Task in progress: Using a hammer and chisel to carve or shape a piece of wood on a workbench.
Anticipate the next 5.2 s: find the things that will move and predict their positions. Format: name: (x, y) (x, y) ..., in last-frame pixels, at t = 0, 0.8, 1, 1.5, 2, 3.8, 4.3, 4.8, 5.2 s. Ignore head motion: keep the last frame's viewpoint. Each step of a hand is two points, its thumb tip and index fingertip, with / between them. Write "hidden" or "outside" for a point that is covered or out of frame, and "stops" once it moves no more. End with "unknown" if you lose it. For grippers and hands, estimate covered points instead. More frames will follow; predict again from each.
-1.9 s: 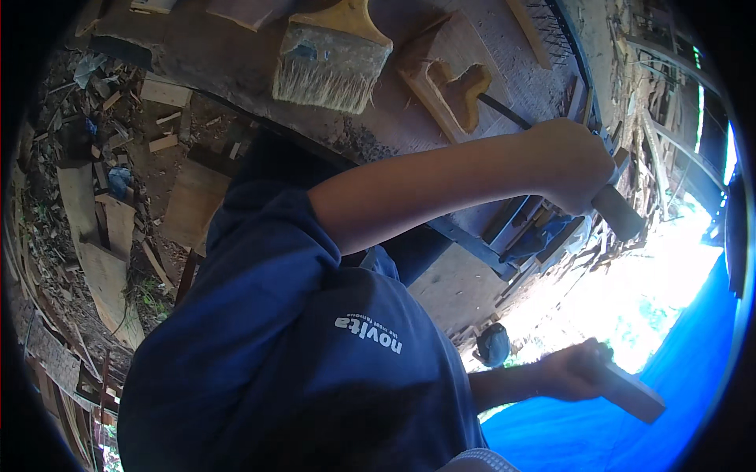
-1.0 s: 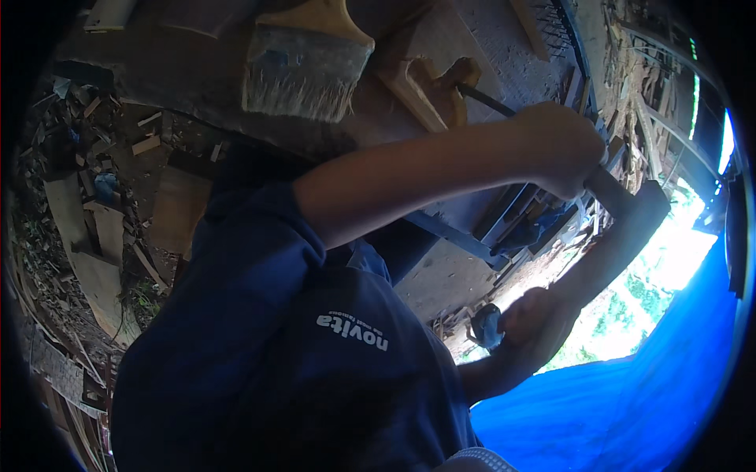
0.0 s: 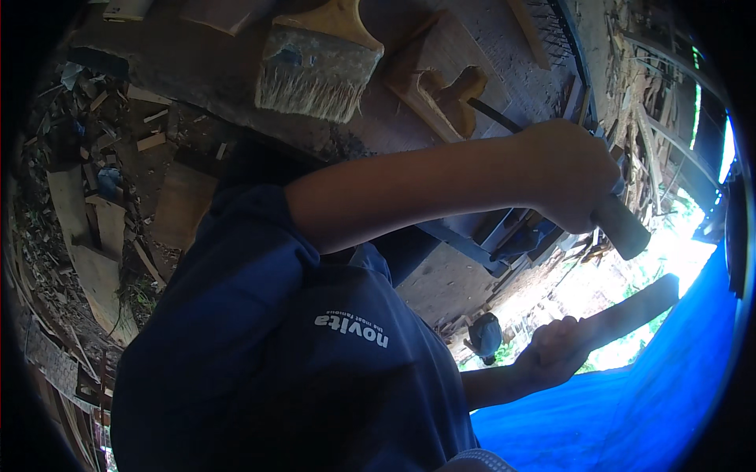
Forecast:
wooden-handled chisel: (613, 218) (609, 237) (611, 234) (605, 237) (602, 233) (612, 226) (609, 233) (592, 210) (636, 221)
flat wooden striking stick: (617, 320) (625, 328) (623, 330) (622, 325) (628, 434) (626, 374) (613, 302) (620, 292) (619, 327)
left hand: (580, 212)/(580, 198) (579, 224)/(572, 206) (585, 221)/(581, 198) (572, 224)/(568, 205) (572, 217)/(575, 193) (570, 214)/(575, 192) (577, 224)/(582, 204) (562, 198)/(562, 178) (603, 209)/(609, 184)
right hand: (565, 340)/(584, 322) (578, 337)/(589, 322) (590, 348)/(579, 335) (592, 341)/(582, 322) (595, 421)/(614, 406) (569, 392)/(580, 379) (544, 348)/(548, 339) (466, 433)/(481, 425) (587, 351)/(564, 328)

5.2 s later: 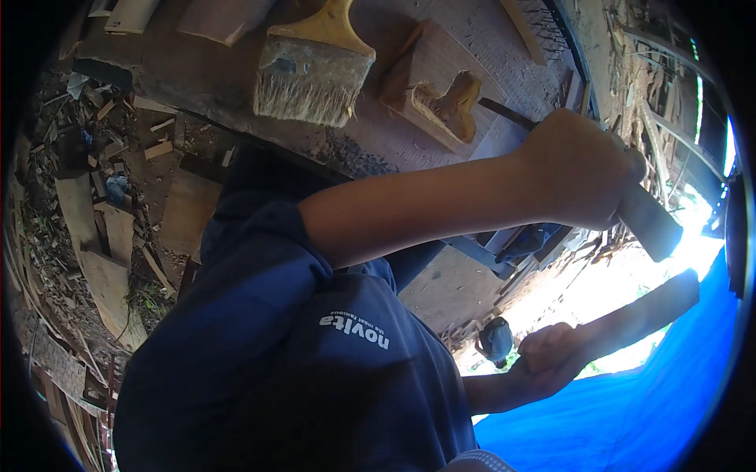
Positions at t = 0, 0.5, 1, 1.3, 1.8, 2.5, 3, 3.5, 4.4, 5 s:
wooden-handled chisel: (639, 212) (632, 198) (638, 212) (619, 203) (638, 200) (626, 193) (615, 198) (626, 212) (628, 198) (632, 195)
flat wooden striking stick: (626, 324) (629, 317) (653, 293) (662, 375) (660, 365) (660, 375) (662, 364) (645, 342) (648, 419) (667, 389)
left hand: (604, 202)/(610, 176) (596, 185)/(599, 164) (596, 186)/(598, 170) (582, 183)/(586, 167) (601, 179)/(603, 163) (594, 175)/(597, 162) (587, 181)/(589, 164) (595, 189)/(602, 170) (593, 179)/(594, 166) (599, 170)/(598, 158)
right hand: (593, 351)/(570, 327) (588, 352)/(585, 316) (582, 338)/(591, 326) (612, 352)/(627, 349) (607, 349)/(618, 357) (620, 393)/(637, 366) (614, 378)/(628, 361) (591, 355)/(595, 345) (623, 397)/(624, 390) (634, 393)/(637, 383)

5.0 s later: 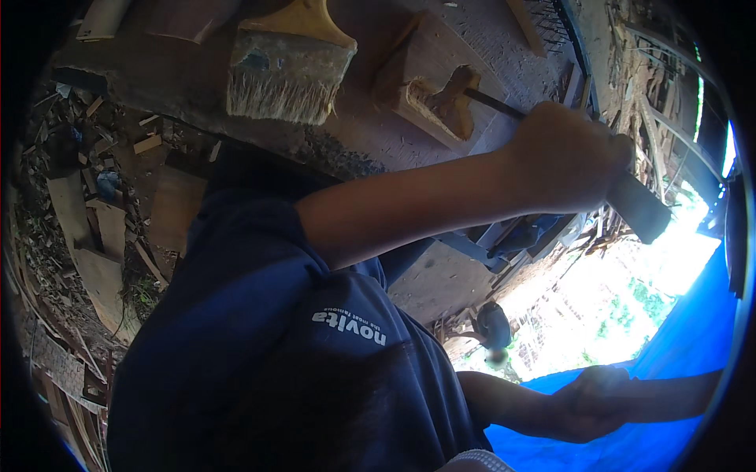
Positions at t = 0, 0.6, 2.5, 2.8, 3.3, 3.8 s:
wooden-handled chisel: (633, 202) (637, 208) (628, 210) (627, 198) (616, 237) (620, 237)
flat wooden striking stick: (657, 399) (657, 376) (650, 319) (647, 291) (653, 356) (656, 342)
left hand: (600, 173)/(599, 160) (607, 178)/(605, 168) (598, 178)/(598, 167) (597, 164)/(594, 152) (592, 203)/(593, 191) (598, 206)/(590, 195)
right hand: (624, 401)/(627, 391) (621, 384)/(622, 377) (578, 349)/(574, 358) (617, 369)/(621, 375) (615, 353)/(629, 353) (624, 370)/(632, 350)

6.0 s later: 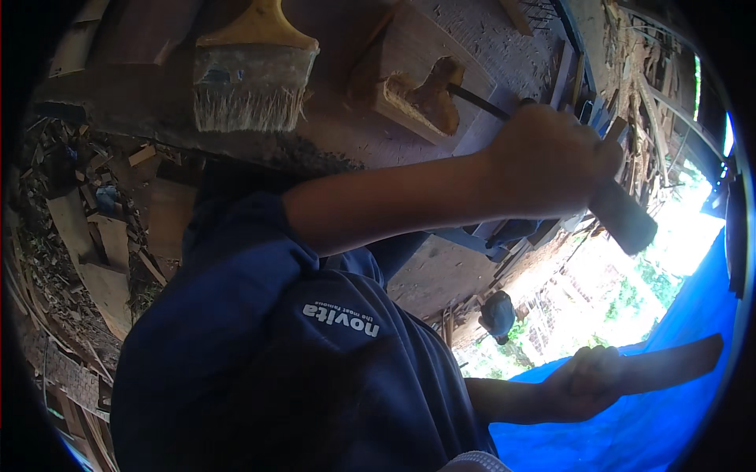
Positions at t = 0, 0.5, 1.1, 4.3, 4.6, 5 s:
wooden-handled chisel: (615, 209) (616, 234) (619, 235) (622, 225) (627, 220) (628, 197)
flat wooden striking stick: (656, 369) (641, 334) (648, 330) (631, 319) (654, 372) (655, 330)
left hand: (588, 174)/(586, 164) (588, 196)/(590, 185) (594, 198)/(593, 183) (595, 196)/(597, 171) (599, 189)/(602, 169) (594, 171)/(597, 154)
right hand: (612, 364)/(606, 367) (610, 357)/(598, 351) (607, 356)/(598, 347) (583, 358)/(583, 338) (600, 390)/(607, 377) (583, 348)/(587, 338)

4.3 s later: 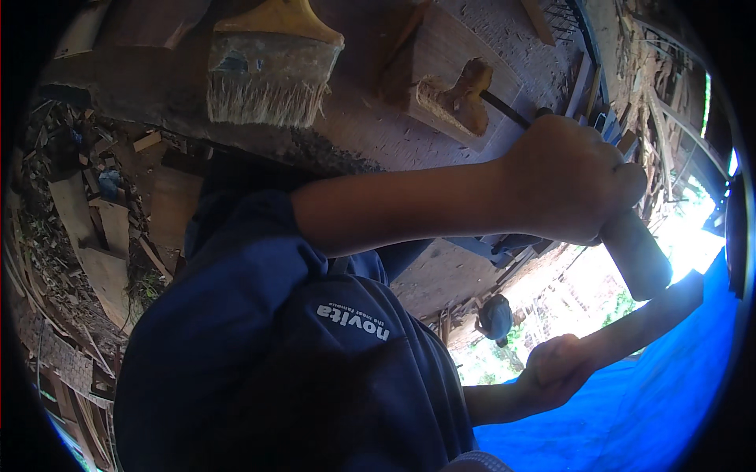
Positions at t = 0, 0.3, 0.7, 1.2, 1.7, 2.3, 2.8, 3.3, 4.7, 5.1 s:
wooden-handled chisel: (630, 243) (634, 237) (636, 215) (627, 195) (647, 203) (638, 188) (642, 202) (653, 201) stops
flat wooden striking stick: (630, 332) (648, 385) (651, 344) (616, 301) (626, 321) (644, 415) (655, 350) (648, 342) (662, 371) (663, 365)
left hand: (605, 212)/(610, 189) (609, 205)/(614, 186) (605, 186)/(610, 170) (599, 169)/(599, 155) (623, 181)/(625, 162) (611, 173)/(615, 150) (617, 179)/(617, 165) (628, 174)/(627, 161) stops
right hand: (581, 367)/(582, 348) (595, 400)/(603, 387) (581, 357)/(585, 348) (578, 327)/(573, 319) (576, 357)/(577, 332) (592, 410)/(610, 384) (585, 366)/(611, 360) (582, 355)/(605, 347) (614, 391)/(622, 375) (606, 384)/(618, 363)

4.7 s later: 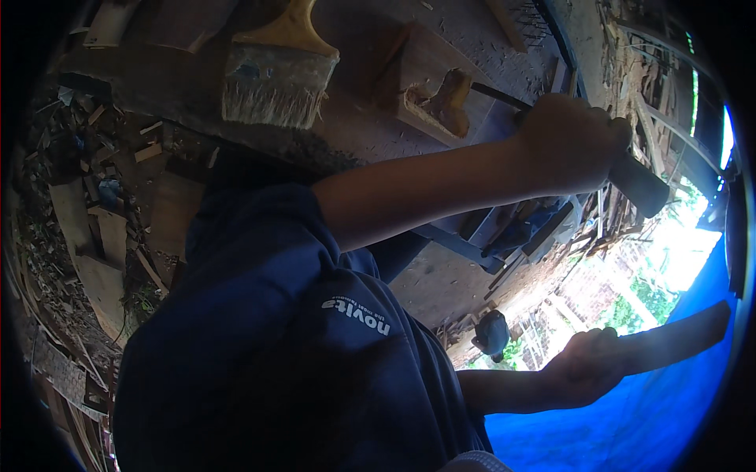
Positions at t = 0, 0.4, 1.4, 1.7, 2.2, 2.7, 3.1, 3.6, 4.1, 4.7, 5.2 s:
wooden-handled chisel: (631, 179) (626, 178) (598, 258) (516, 266) (443, 264) (425, 255) (422, 250) (426, 254) (421, 255) (438, 263) (505, 280)
flat wooden striking stick: (660, 345) (661, 340) (633, 326) (577, 278) (501, 269) (481, 266) (473, 264) (473, 269) (470, 269) (489, 286) (571, 300)
carved wooden block: (433, 83) (433, 83) (433, 83) (433, 83) (433, 83) (457, 82) (498, 62) (455, 42) (416, 31) (421, 96) (412, 118)
left hand: (604, 158)/(604, 144) (600, 156)/(601, 144) (579, 226)/(585, 213) (490, 281)/(506, 264) (426, 238)/(481, 205) (390, 100)/(477, 35) (403, 60)/(490, 63) (365, 45)/(445, 44) (367, 82)/outside (394, 158)/(417, 97) (394, 183)/(439, 119)
right hand: (614, 373)/(619, 353) (604, 367)/(614, 345) (584, 325)/(594, 318) (533, 307)/(521, 264) (465, 283)/(484, 277) (444, 278)/(450, 273) (444, 275)/(446, 268) (446, 277)/(446, 270) (441, 278)/(445, 271) (456, 291)/(463, 286) (526, 308)/(540, 298)

